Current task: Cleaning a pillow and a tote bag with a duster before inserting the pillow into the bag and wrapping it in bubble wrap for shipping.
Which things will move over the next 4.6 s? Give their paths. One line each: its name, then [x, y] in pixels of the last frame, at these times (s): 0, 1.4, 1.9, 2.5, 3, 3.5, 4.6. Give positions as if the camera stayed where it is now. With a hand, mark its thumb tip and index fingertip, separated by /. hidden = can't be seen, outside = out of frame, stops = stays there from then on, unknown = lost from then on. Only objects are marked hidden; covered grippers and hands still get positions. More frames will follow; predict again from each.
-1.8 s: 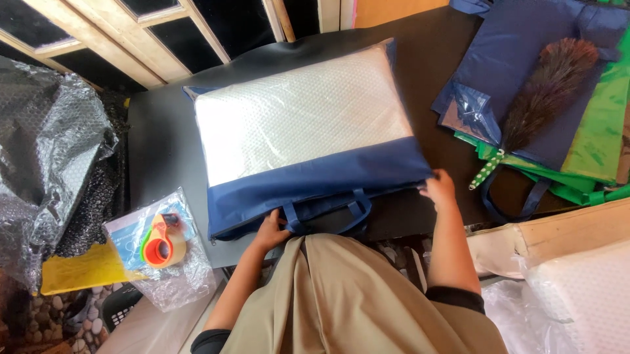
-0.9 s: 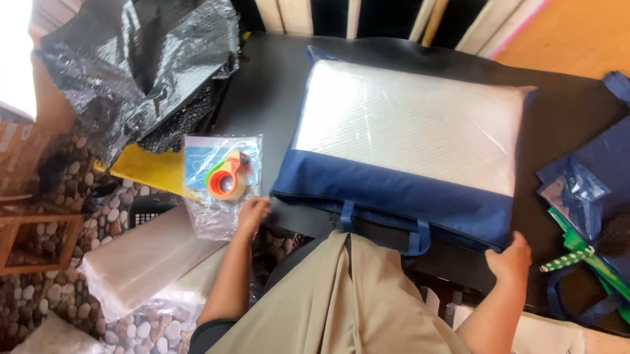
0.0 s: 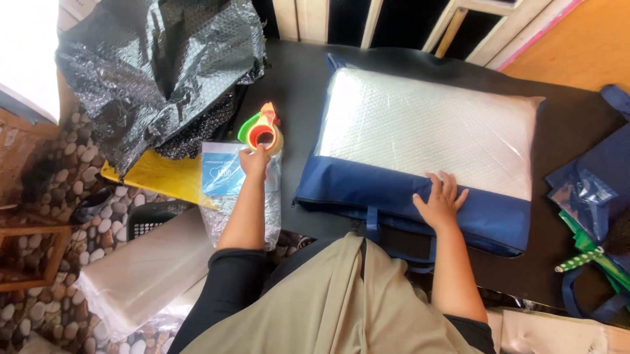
blue tote bag with white pillow: [423, 157] [423, 157] [423, 157] [423, 157] [423, 157] [423, 157] [407, 155]
blue product card: hidden hidden [235, 174] [235, 189] [239, 213] [223, 298] [501, 268]
left hand: [262, 145]/[250, 150] [238, 201]/[232, 199] [234, 182]/[225, 187] [234, 203]/[222, 207] [232, 224]/[229, 231] [192, 297]/[182, 275] [366, 245]/[368, 236]
right hand: [414, 197]/[429, 175] [417, 195]/[430, 173] [415, 197]/[429, 175] [415, 196]/[429, 174] [416, 197]/[429, 175] [417, 200]/[430, 177] [503, 293]/[508, 294]

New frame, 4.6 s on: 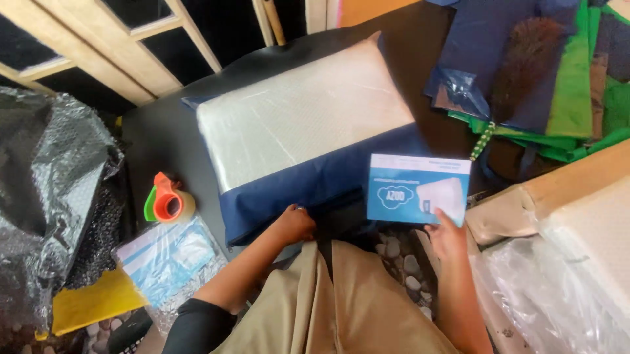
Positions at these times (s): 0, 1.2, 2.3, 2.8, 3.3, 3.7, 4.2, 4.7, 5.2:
blue product card: [418, 190] [311, 133] [307, 120] stops
feather duster: [517, 79] [517, 79] [517, 79] [517, 79] [517, 79] [517, 79] [517, 79] [511, 75] [298, 171]
left hand: [316, 238]/[313, 229] [279, 228]/[285, 236] [233, 234]/[232, 232] [236, 232]/[235, 232] [222, 233]/[221, 234] [215, 237]/[211, 236] [213, 236]/[203, 236] [292, 175]/[249, 169] [285, 186]/[262, 180]
right hand: [435, 207]/[440, 205] [324, 181]/[326, 171] [250, 251]/[250, 243] [238, 239]/[245, 243] [326, 206]/[332, 211] [427, 178]/[430, 180] [483, 141]/[493, 144] [466, 128]/[475, 125] [373, 147]/[364, 142]

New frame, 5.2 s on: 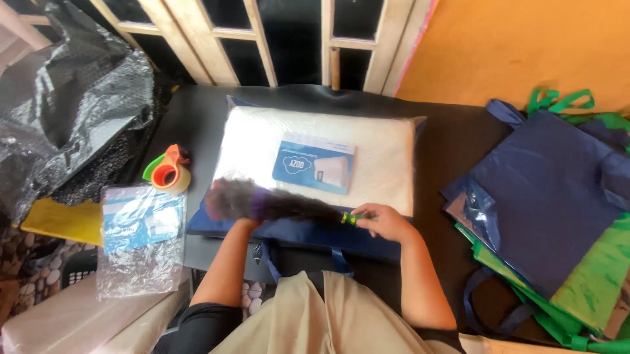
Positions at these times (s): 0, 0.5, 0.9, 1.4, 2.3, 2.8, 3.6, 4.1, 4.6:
feather duster: [281, 206] [273, 199] [291, 155] [291, 159] [370, 150] [382, 152] [360, 197] [372, 188] [510, 198]
left hand: [272, 212]/[257, 196] [281, 208]/[251, 191] [282, 205]/[253, 186] [281, 205]/[251, 183] [274, 211]/[249, 189] [273, 213]/[249, 190] [273, 214]/[249, 191] [273, 215]/[249, 191] [229, 217]/[192, 204]
right hand: [362, 221]/[357, 211] [347, 205]/[346, 197] [351, 196]/[349, 188] [359, 198]/[356, 192] [403, 215]/[403, 207] [412, 219]/[412, 210] [437, 260]/[435, 248] [437, 251]/[436, 239] [467, 251]/[486, 247]

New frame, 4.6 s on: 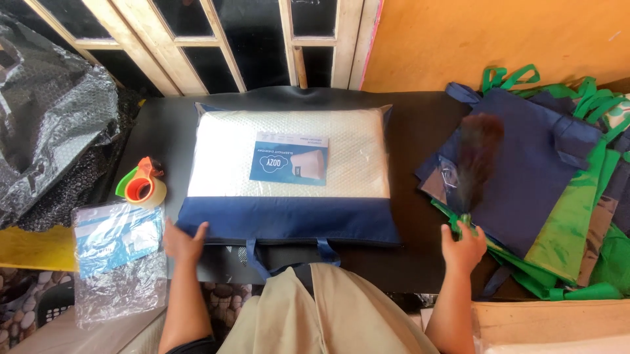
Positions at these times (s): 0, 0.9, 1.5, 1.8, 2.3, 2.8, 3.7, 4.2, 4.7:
blue tote bag with white pillow: [290, 174] [296, 161] [301, 185] [306, 179] [297, 177] stops
feather duster: [474, 169] [480, 177] [480, 177] [480, 177] [474, 167] [257, 201] [237, 181] [273, 174] [320, 151]
left hand: [208, 224]/[169, 215] [132, 180]/[132, 183] [172, 154]/[164, 149] [225, 211]/[198, 195] [223, 215]/[194, 203] [256, 219]/[235, 208] [256, 215]/[234, 203] [254, 214]/[233, 198] [254, 215]/[232, 198]
right hand: [443, 225]/[459, 219] [432, 173]/[431, 182] [407, 181]/[423, 160] [393, 221]/[410, 195] [457, 210]/[465, 210] [333, 211]/[326, 201] [329, 198]/[325, 188] [366, 201]/[363, 193] [400, 211]/[400, 201]

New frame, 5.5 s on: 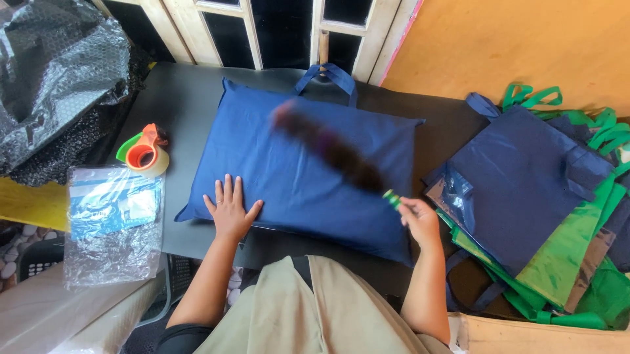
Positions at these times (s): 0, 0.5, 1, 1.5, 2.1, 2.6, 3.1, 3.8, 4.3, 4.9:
blue tote bag with white pillow: [307, 165] [307, 165] [307, 165] [307, 165] [307, 165] [325, 169] [526, 202] [449, 181] stops
feather duster: [335, 153] [357, 187] [340, 205] [341, 189] [567, 189] [581, 214] hidden hidden hidden hidden
black bubble wrap sheet: [59, 84] [59, 84] [59, 84] [59, 84] [59, 84] [59, 84] [59, 84] [59, 84] [59, 84] outside
left hand: [261, 199]/[240, 178] [261, 199]/[240, 177] [260, 200]/[239, 177] [260, 200]/[239, 178] [237, 194]/[223, 176] [233, 195]/[215, 197] [395, 247]/[390, 222] [234, 219]/[236, 216] [91, 172]/[80, 159] [143, 130]/[148, 107]
right hand: [402, 208]/[403, 201] [429, 241]/[429, 236] [428, 242]/[427, 234] [425, 234]/[427, 226] [518, 236]/[541, 244] [409, 237]/[420, 228] unknown

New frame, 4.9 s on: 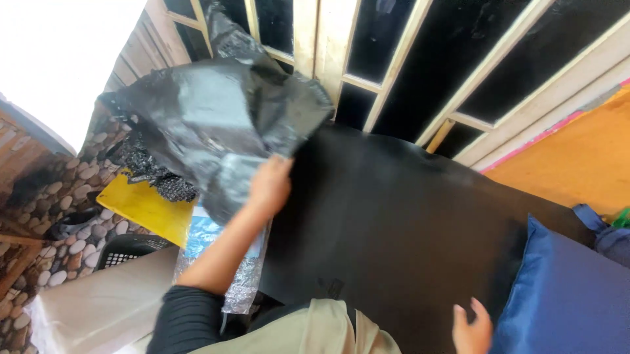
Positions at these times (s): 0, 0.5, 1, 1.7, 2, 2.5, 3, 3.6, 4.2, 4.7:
black bubble wrap sheet: [226, 123] [322, 197] [326, 199] [333, 218] [346, 220] [341, 208] [333, 189] [343, 189] [331, 202] [328, 206]
left hand: [281, 179]/[291, 161] [379, 255]/[386, 232] [283, 232]/[262, 203] [273, 220]/[255, 203] [282, 209]/[264, 182] [298, 160]/[295, 156] [264, 68]/[243, 33] [291, 257]/[288, 231] [314, 266]/[310, 239] [288, 262]/[291, 238]
right hand: [459, 308]/[473, 299] [369, 276]/[388, 261] [346, 262]/[370, 226] [495, 248]/[490, 242] [464, 321]/[458, 318] [417, 321]/[416, 323] [428, 300]/[429, 293] [467, 331]/[485, 298] [464, 324]/[466, 308] [533, 332]/[535, 337]

